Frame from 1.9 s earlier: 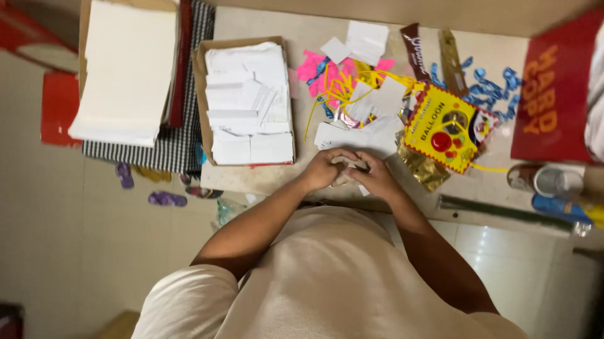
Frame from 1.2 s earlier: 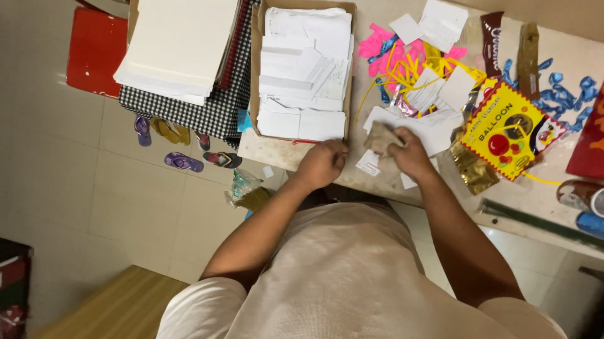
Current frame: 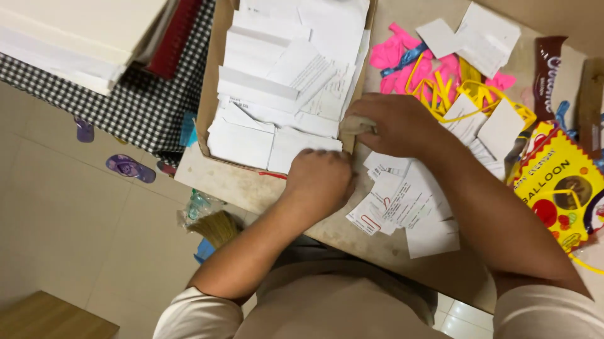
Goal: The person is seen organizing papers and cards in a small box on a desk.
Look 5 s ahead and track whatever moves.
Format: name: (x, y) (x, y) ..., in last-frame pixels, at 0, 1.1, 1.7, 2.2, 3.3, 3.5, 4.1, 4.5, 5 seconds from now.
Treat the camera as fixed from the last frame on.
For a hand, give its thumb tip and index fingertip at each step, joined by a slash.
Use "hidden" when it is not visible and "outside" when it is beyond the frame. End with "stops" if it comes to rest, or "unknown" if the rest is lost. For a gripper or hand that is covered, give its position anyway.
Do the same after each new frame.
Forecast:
crumpled beige cloth: (358, 126) hidden (384, 133) (366, 122) (406, 162) (414, 148) (410, 147) (405, 111) (442, 58)
shallow cardboard box of papers: (286, 80) (284, 115) (284, 136) (284, 136) (335, 173) (332, 169) (332, 169) (332, 169) (337, 116)
printed card with red paper clips: (372, 215) (359, 208) (350, 155) (319, 128) (313, 179) (312, 181) (301, 193) (300, 152) (300, 152)
left hand: (352, 179)/(339, 172) (344, 205)/(340, 202) (345, 182)/(334, 163) (308, 138)/(298, 147) (297, 181)/(309, 161) (290, 187)/(302, 167) (284, 179)/(302, 164) (322, 195)/(336, 168) (307, 96)/(306, 69)
right hand: (361, 139)/(350, 120) (354, 210)/(348, 171) (368, 148)/(364, 134) (352, 144)/(346, 124) (407, 180)/(390, 165) (405, 163)/(398, 147) (402, 160)/(392, 145) (400, 119)/(413, 94) (424, 69)/(445, 50)

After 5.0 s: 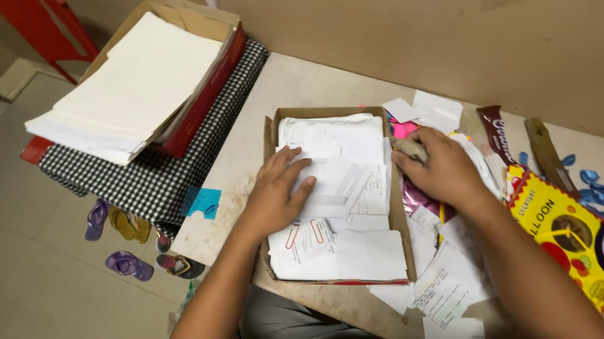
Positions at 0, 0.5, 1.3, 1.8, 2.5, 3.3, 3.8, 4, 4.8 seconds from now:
crumpled beige cloth: (410, 150) (465, 250) (461, 305) (469, 293) (462, 171) (460, 141) (336, 175) (341, 188) (477, 122)
shallow cardboard box of papers: (337, 196) (340, 186) (330, 183) stops
white card with printed text: (453, 185) (453, 185) (453, 185) (453, 185) (463, 142) (426, 160) (314, 203) (300, 219) (312, 244)
thin yellow strip: hidden hidden hidden hidden (448, 143) (419, 131) (349, 188) (350, 184) (393, 125)
left hand: (311, 181)/(308, 163) (429, 327)/(423, 304) (436, 321)/(451, 291) (447, 322)/(456, 294) (349, 213)/(344, 184) (338, 173)/(341, 163) (301, 195)/(299, 196) (289, 207)/(286, 214) (298, 245)/(312, 225)
right hand: (398, 158)/(410, 145) (458, 260)/(454, 240) (440, 329)/(459, 281) (447, 303)/(463, 276) (467, 179)/(462, 163) (434, 154)/(444, 158) (323, 195)/(324, 184) (345, 201)/(330, 192) (483, 140)/(493, 109)

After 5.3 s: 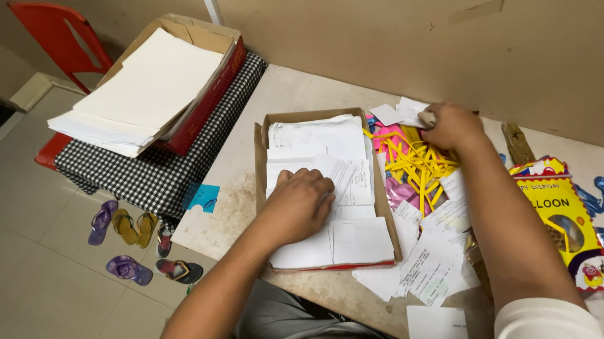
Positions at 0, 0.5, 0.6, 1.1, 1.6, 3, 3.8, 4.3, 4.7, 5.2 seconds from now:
crumpled beige cloth: (427, 119) (426, 106) (432, 97) (411, 157) (369, 158) (393, 99) (325, 204) (418, 160) (468, 166) (505, 176)
white printed paper slip: (412, 111) (413, 104) (415, 102) (368, 122) (334, 158) (305, 240) hidden hidden hidden hidden
small white card: (386, 115) (386, 115) (386, 115) (386, 115) (386, 115) (377, 103) (309, 222) (308, 243) hidden hidden
blank white card: (454, 185) (454, 185) (454, 185) (454, 185) (454, 185) (454, 185) (454, 185) (453, 181) (453, 179) (459, 170)
left hand: (328, 201)/(328, 197) (334, 207)/(333, 203) (334, 206)/(335, 201) (337, 164)/(328, 146) (303, 228)/(295, 227) (313, 212)/(306, 196) (308, 229)/(307, 201) (329, 226)/(326, 196) (402, 193)/(400, 190) (448, 170)/(445, 147)
right hand: (424, 133)/(430, 112) (424, 121)/(427, 104) (432, 112)/(438, 98) (390, 128)/(387, 124) (346, 168)/(347, 157) (383, 114)/(399, 112) (321, 221)/(320, 206) (401, 173)/(400, 158) (456, 187)/(457, 167) (485, 183)/(480, 173)

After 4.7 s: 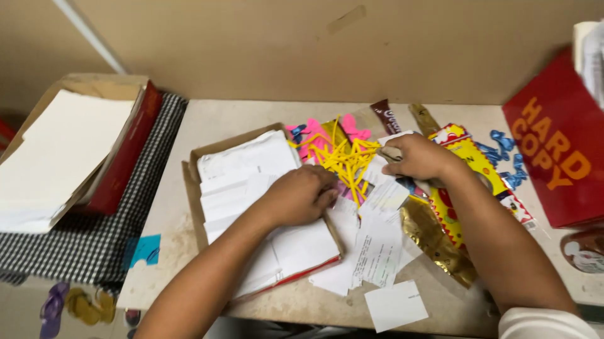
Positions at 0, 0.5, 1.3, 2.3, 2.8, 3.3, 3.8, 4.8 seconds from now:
crumpled beige cloth: (391, 153) (414, 158) (420, 131) (298, 179) (300, 177) (279, 200) (276, 232) (414, 168)
blank white card: (379, 169) (373, 162) (343, 164) (239, 240) (243, 240) (250, 258) hidden hidden
blank white card: (396, 138) (398, 139) (400, 140) (252, 207) (241, 208) (218, 230) (231, 263) (264, 244)
left hand: (332, 196)/(332, 193) (367, 164)/(362, 144) (333, 163)/(333, 151) (229, 246)/(231, 242) (228, 233)/(231, 229) (209, 227)/(217, 207) (247, 261)/(247, 236) (353, 201)/(359, 187)
right hand: (386, 176)/(383, 157) (401, 168)/(393, 160) (398, 146)/(426, 126) (280, 188)/(287, 190) (281, 185)/(283, 184) (266, 214)/(273, 213) (270, 246)/(288, 240) (404, 185)/(400, 171)

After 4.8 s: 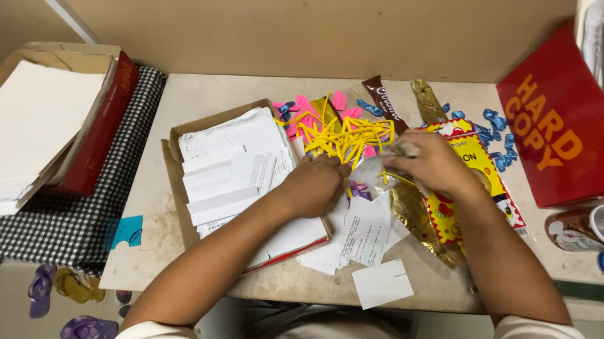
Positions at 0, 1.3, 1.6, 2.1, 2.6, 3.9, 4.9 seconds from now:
crumpled beige cloth: (404, 150) (369, 195) (373, 192) (378, 252) (390, 223) (351, 220) (339, 214)
shallow cardboard box of papers: (247, 186) (247, 186) (247, 186) (247, 186) (247, 186) (247, 186) (228, 177)
white slip with highlighted print: (371, 175) (306, 223) (300, 223) (289, 223) (289, 223) hidden hidden
white card with a short line of print: (382, 283) (382, 283) (382, 283) (382, 283) (391, 276) (302, 224) (261, 218)
white card with black and green text: (365, 234) (365, 234) (365, 234) (365, 234) (364, 233) (316, 222) hidden
left hand: (341, 186)/(347, 170) (304, 215)/(301, 206) (324, 215)/(320, 207) (368, 297)/(369, 278) (366, 303)/(363, 293) (272, 205)/(274, 194) (264, 252)/(272, 242)
right hand: (393, 168)/(390, 152) (366, 230)/(365, 190) (371, 209)/(372, 191) (378, 272)/(374, 246) (373, 240)/(379, 215) (347, 218)/(331, 220) (326, 237)/(333, 208)

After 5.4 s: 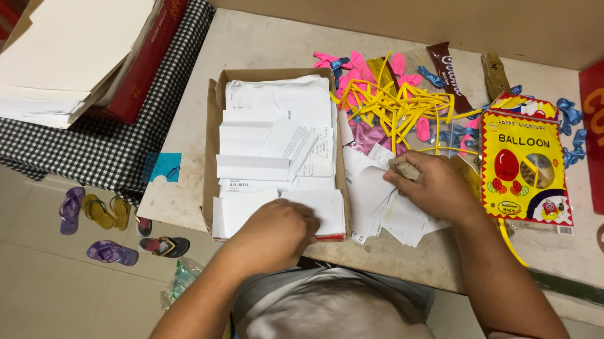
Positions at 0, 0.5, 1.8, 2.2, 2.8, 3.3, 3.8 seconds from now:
crumpled beige cloth: (405, 169) (385, 177) (422, 157) (388, 164) (370, 162) (340, 175) (363, 171)
plain white paper slip: (375, 188) (328, 176) (316, 212) (316, 212) hidden hidden hidden
white receipt with bold print: hidden hidden (380, 156) (321, 166) (298, 170) (294, 169) (276, 161)
plain white card: hidden hidden (382, 156) (342, 147) (323, 155) (306, 168) (319, 187)
left hand: (307, 239)/(304, 236) (315, 171)/(312, 149) (309, 189)/(310, 184) (304, 160)/(311, 154) (282, 160)/(289, 161) (281, 157)/(289, 161) (249, 151)/(257, 157)
right hand: (387, 179)/(395, 168) (358, 169)/(361, 168) (394, 164)/(400, 150) (369, 139)/(367, 135) (339, 155)/(346, 134) (317, 195)/(317, 164) (333, 171)/(345, 176)

